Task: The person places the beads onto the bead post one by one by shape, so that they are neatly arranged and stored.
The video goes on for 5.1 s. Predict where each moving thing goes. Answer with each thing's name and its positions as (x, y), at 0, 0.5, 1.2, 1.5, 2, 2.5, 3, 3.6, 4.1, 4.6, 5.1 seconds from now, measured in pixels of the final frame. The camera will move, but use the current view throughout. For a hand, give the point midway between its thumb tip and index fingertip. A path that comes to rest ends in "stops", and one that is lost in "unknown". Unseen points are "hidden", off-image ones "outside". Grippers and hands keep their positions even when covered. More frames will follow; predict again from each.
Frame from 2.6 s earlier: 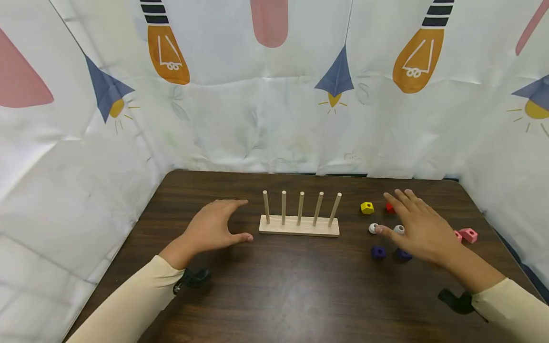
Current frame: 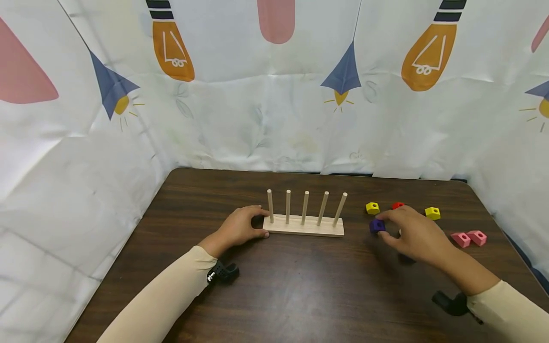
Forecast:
purple cube bead: (377, 226) (373, 210) (366, 190) (358, 186) (343, 184) (326, 184) (312, 185) (299, 185) (289, 186) (280, 186) (274, 186)
right hand: (373, 230) (368, 215) (361, 194) (353, 189) (337, 187) (320, 188) (305, 189) (289, 188) (280, 188) (270, 188) (264, 187)

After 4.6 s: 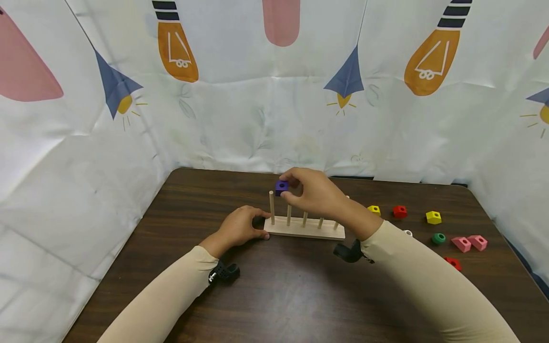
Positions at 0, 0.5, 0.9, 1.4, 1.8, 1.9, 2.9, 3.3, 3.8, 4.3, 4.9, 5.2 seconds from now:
purple cube bead: (282, 188) (276, 187) (273, 188) (271, 191) (270, 192) (270, 193) (272, 200) (271, 203) (272, 210) (273, 216) (273, 219) (273, 221)
right hand: (272, 189) (266, 189) (264, 189) (261, 193) (261, 194) (261, 193) (263, 199) (267, 202) (265, 211) (267, 217) stops

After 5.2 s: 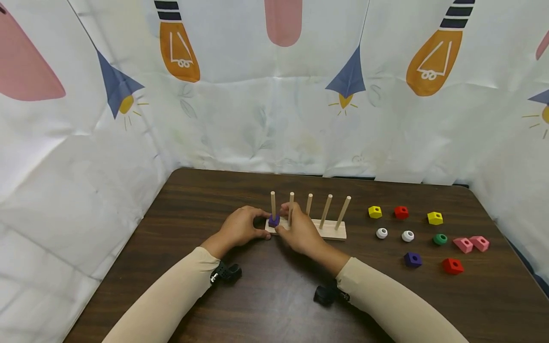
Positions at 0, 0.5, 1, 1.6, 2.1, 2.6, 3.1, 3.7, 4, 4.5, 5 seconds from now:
purple cube bead: (413, 259) (413, 259) (413, 259) (413, 259) (413, 259) (413, 259) (404, 250) (392, 220) (385, 209) (371, 196) (355, 192)
right hand: (270, 219) (287, 229) (322, 237) (378, 237) (400, 253) (405, 264) (396, 255) (386, 224) (378, 213) (364, 200) (347, 195)

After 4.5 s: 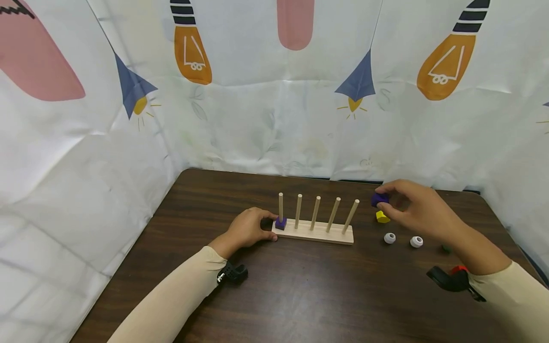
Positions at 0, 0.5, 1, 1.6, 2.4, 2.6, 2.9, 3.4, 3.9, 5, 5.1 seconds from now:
purple cube bead: (380, 199) (364, 195) (348, 193) (332, 192) (312, 191) (306, 191) (296, 190) (285, 190) (282, 192) (281, 204) (281, 206)
right hand: (373, 203) (355, 198) (339, 196) (323, 196) (300, 194) (294, 193) (284, 193) (272, 192) (268, 193) (273, 197) (276, 196)

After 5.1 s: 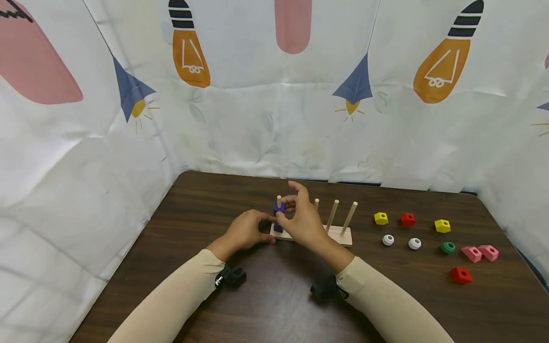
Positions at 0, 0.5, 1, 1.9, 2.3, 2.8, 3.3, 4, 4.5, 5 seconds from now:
purple cube bead: (280, 209) (280, 217) stops
red cube bead: (461, 274) (461, 274) (461, 274) (461, 274) (461, 274) (461, 274) (461, 274) (462, 273) (455, 267) (435, 241)
right hand: (275, 199) (276, 209) (276, 214) (304, 241) (341, 243) (398, 242) (436, 259) (450, 275) (446, 271) (422, 242)

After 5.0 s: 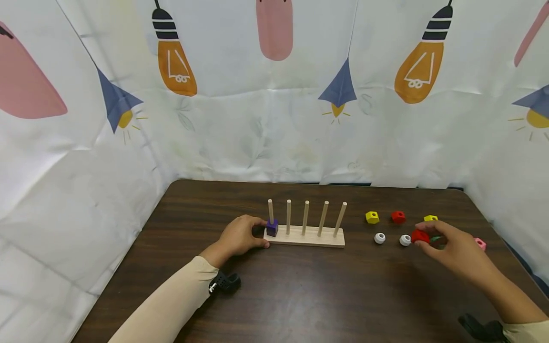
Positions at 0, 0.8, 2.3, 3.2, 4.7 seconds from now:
red cube bead: (420, 236) (381, 210) (329, 196) (306, 196) (272, 196)
right hand: (412, 239) (373, 214) (318, 199) (292, 198) (256, 199)

